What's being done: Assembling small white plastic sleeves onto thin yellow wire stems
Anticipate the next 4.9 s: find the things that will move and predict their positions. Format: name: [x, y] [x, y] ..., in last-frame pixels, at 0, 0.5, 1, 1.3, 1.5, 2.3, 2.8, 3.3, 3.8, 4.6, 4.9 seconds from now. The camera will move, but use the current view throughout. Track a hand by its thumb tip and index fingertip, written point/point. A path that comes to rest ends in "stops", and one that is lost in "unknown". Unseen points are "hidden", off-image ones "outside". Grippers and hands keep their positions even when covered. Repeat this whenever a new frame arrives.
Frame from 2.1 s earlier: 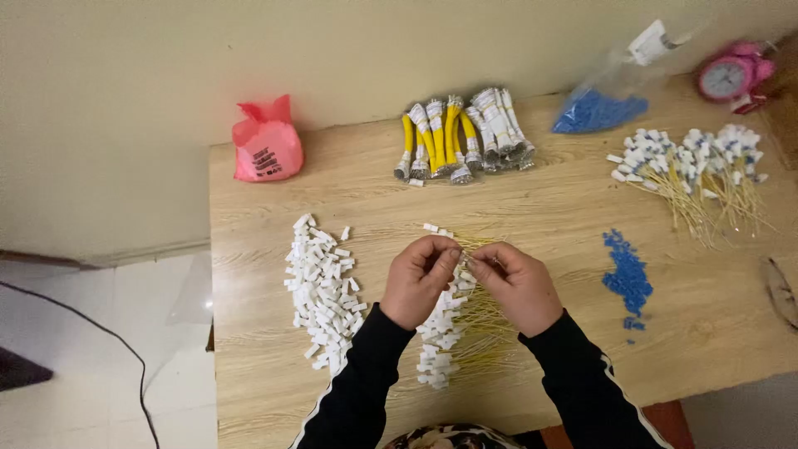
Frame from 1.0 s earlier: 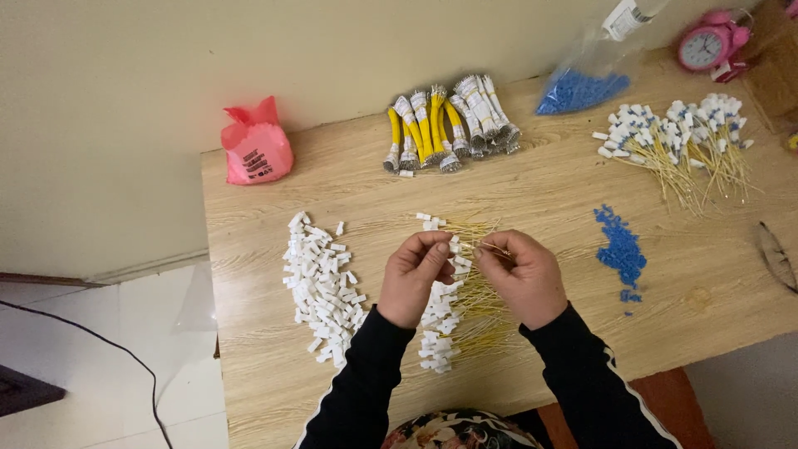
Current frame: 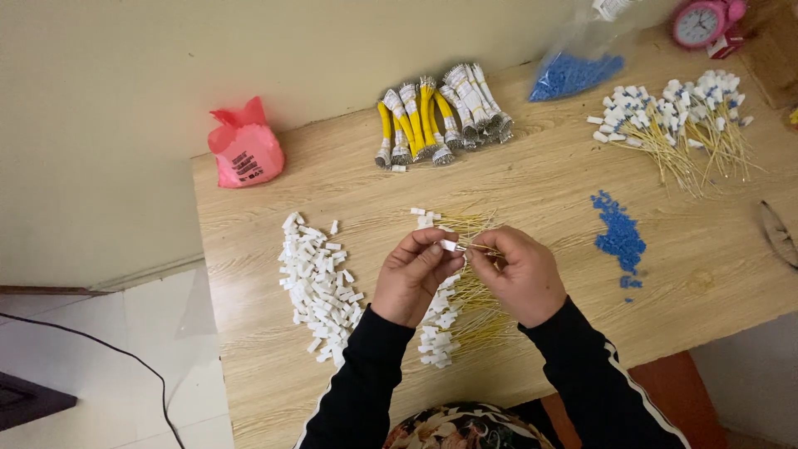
white sleeve with yellow wires: [449, 246] [451, 246] [450, 239] [470, 252] [479, 258] stops
small white plastic sleeve: [399, 168] [399, 168] [399, 168] [399, 168] [402, 175] [418, 219] [434, 260] [461, 268] [460, 268] [462, 260] [370, 216]
thin yellow wire: hidden hidden hidden hidden hidden [473, 216] [476, 256] [489, 267] [491, 259] [479, 231] [395, 185]
left hand: [439, 246]/[444, 233] [444, 246]/[446, 233] [445, 238]/[448, 226] [399, 183]/[400, 169] [395, 174]/[398, 165] [396, 203]/[395, 194] [440, 265]/[437, 247] [452, 270]/[454, 256] [453, 270]/[457, 258] [456, 260]/[456, 250] [363, 223]/[363, 211]
right hand: [471, 251]/[474, 248] [472, 249]/[472, 248] [463, 235]/[464, 235] [462, 236]/[457, 235] [473, 226]/[462, 220] [480, 220]/[473, 218] [476, 261]/[472, 256] [486, 271]/[484, 263] [476, 263]/[473, 258] [478, 246]/[475, 248] [540, 216]/[539, 213]

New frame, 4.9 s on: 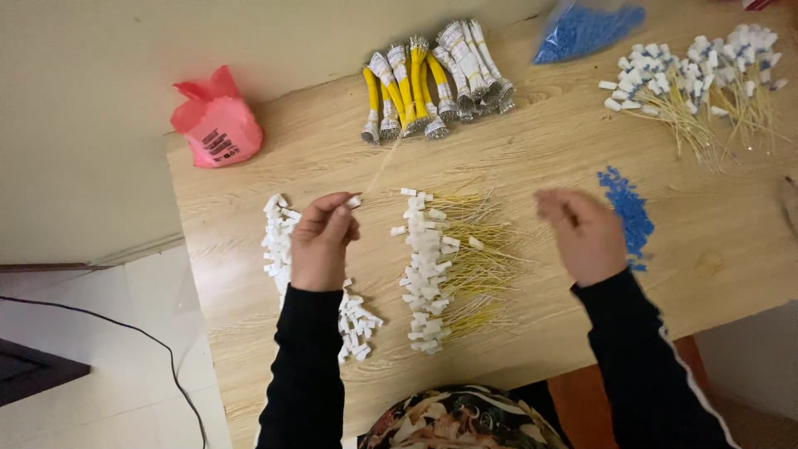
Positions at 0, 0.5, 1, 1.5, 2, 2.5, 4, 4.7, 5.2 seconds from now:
white sleeve with yellow wires: [475, 242] [465, 249] [466, 241] [430, 205] [436, 209] stops
small white plastic sleeve: [354, 202] [445, 239] hidden hidden hidden hidden hidden hidden hidden
white sleeve with yellow wires: [399, 231] [399, 231] [399, 231] [393, 225] [360, 209] [371, 225] [422, 259] [427, 232] hidden
left hand: [346, 209]/[346, 197] [438, 242]/[440, 235] [368, 211]/[370, 198] [395, 232]/[396, 219] [365, 215]/[361, 203] [371, 229]/[374, 215] [415, 257]/[423, 247] [413, 235]/[414, 222] [368, 253]/[363, 233]
right hand: [542, 202]/[541, 198] [475, 253]/[477, 245] [478, 250]/[477, 235] [441, 227]/[436, 212] [449, 230]/[445, 224] [447, 223]/[435, 214] [437, 256]/[440, 260] [454, 226]/[454, 222] [441, 298]/[446, 220]

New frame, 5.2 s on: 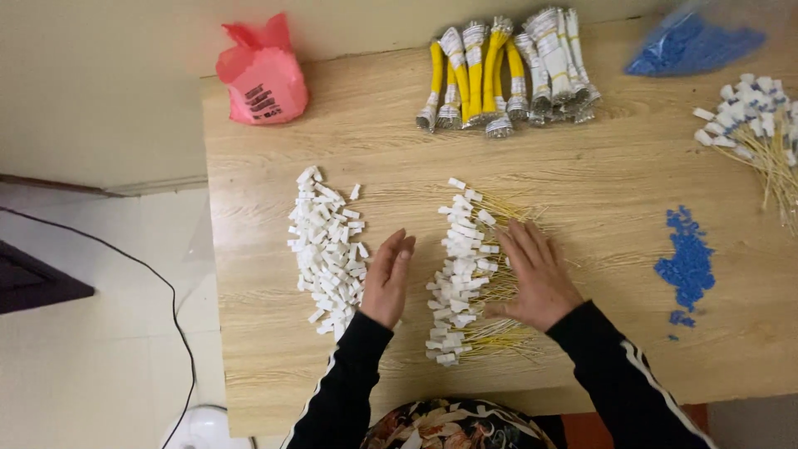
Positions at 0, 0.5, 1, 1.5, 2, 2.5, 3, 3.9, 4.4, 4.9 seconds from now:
white sleeve with yellow wires: hidden [511, 263] [511, 263] [508, 261] [512, 263] [515, 265] [515, 265] [524, 270] [508, 274] [480, 261]
left hand: [407, 254]/[404, 231] [466, 207]/[456, 184] [429, 331]/[431, 309] [478, 319]/[455, 266] [448, 314]/[434, 272] [423, 373]/[419, 344] [447, 363]/[435, 324] [444, 360]/[429, 319] [481, 300]/[479, 274] [476, 289]/[473, 263]
right hand: [476, 317]/[496, 234] [497, 330]/[517, 279] [536, 317]/[537, 308] [506, 274]/[512, 258] [491, 261]/[493, 243] [514, 396]/[506, 381] [539, 310]/[539, 307] [523, 276]/[527, 265] [519, 279]/[518, 269] [494, 265]/[493, 255]

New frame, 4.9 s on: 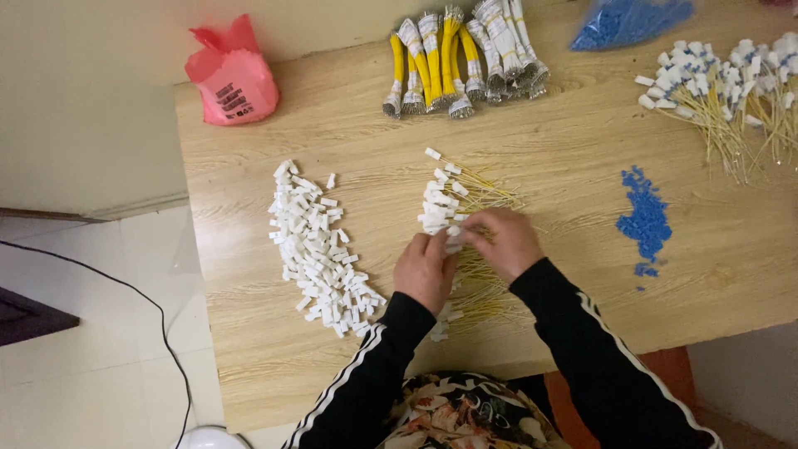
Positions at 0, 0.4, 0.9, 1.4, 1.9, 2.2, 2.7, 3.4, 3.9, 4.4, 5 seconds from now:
pile of white-sleeved yellow wires: [464, 254] [462, 247] [463, 249] [461, 247] [462, 248] [460, 272] stops
pile of small blue clips: [645, 220] [645, 220] [645, 220] [645, 220] [645, 220] [645, 220] [644, 214] [635, 215] [637, 216] [636, 209] [609, 183]
white sleeve with yellow wires: hidden hidden hidden hidden hidden hidden hidden hidden [411, 203] [404, 185] [385, 218]
left hand: [452, 258]/[447, 232] [440, 349]/[434, 358] [460, 351]/[457, 323] [470, 348]/[469, 333] [462, 343]/[463, 334] [461, 280]/[462, 269] [494, 200]/[482, 176] [416, 223]/[424, 196] [408, 210]/[411, 199] [406, 189]/[405, 174] [382, 225]/[386, 209]
right hand: [467, 233]/[465, 224] [456, 189]/[469, 168] [461, 214]/[470, 193] [486, 223]/[499, 196] [482, 256]/[499, 221] [599, 248]/[635, 231] [621, 255]/[663, 259] [616, 260]/[653, 255] [620, 273]/[640, 271] [604, 227]/[636, 222] [657, 203]/[692, 206]

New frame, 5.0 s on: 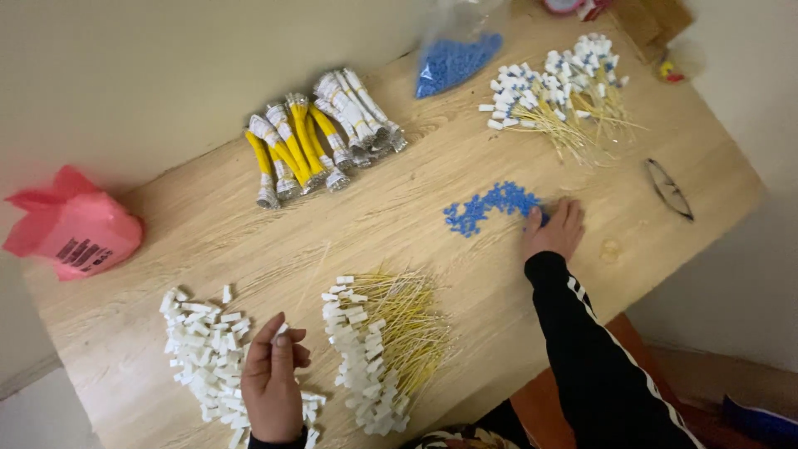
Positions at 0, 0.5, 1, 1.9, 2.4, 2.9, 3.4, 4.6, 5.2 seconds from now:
pile of small blue clips: [491, 206] [469, 196] [459, 196] [456, 216] stops
white sleeve with yellow wires: [283, 329] [292, 329] [303, 339] [303, 330] [287, 310] [312, 317] [309, 333] [326, 322] [319, 249]
small blue clip: hidden hidden hidden [409, 159] [394, 206] [367, 287] [367, 301] [339, 304] [325, 245]
left hand: [282, 340]/[283, 319] [293, 341]/[297, 320] [304, 344]/[308, 327] [302, 336]/[311, 317] [290, 319]/[293, 300] [313, 321]/[313, 299] [320, 332]/[315, 307] [338, 314]/[337, 298] [327, 250]/[323, 244]
right hand: [537, 209]/[565, 201] [464, 198]/[483, 178] [439, 219]/[443, 210] [444, 187]/[444, 185] [412, 156]/[415, 159] [368, 285]/[369, 283] [372, 297]/[355, 289] [351, 314]/[336, 298] [401, 231]/[395, 214]

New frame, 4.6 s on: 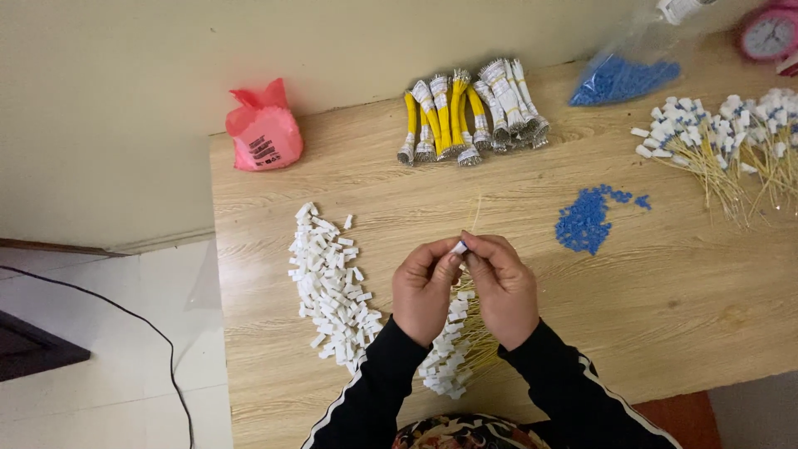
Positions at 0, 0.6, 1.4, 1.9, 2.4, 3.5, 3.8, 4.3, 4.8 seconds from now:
white sleeve with yellow wires: [459, 248] [439, 205] [412, 199] stops
small blue clip: [465, 243] [441, 206] [420, 198] stops
white sleeve with yellow wires: hidden [446, 245] [448, 243] [450, 241] hidden [436, 229] [422, 220] [450, 232] [450, 229]
small blue clip: hidden hidden hidden [514, 229] hidden [541, 218] [536, 219] [457, 226] [456, 227]
left hand: [456, 254]/[459, 241] [442, 210]/[438, 205] [450, 254]/[448, 246] [450, 244]/[454, 237] [497, 284]/[495, 279] [429, 235]/[429, 222] [416, 225]/[417, 216] [450, 240]/[448, 227] [442, 235]/[444, 227]
right hand: [473, 255]/[465, 237] [513, 216]/[514, 198] [541, 201]/[544, 200] [517, 235]/[516, 224] [494, 235]/[488, 232] [538, 224]/[544, 222] [531, 221]/[537, 217] [462, 229]/[459, 219] [462, 230]/[456, 215]

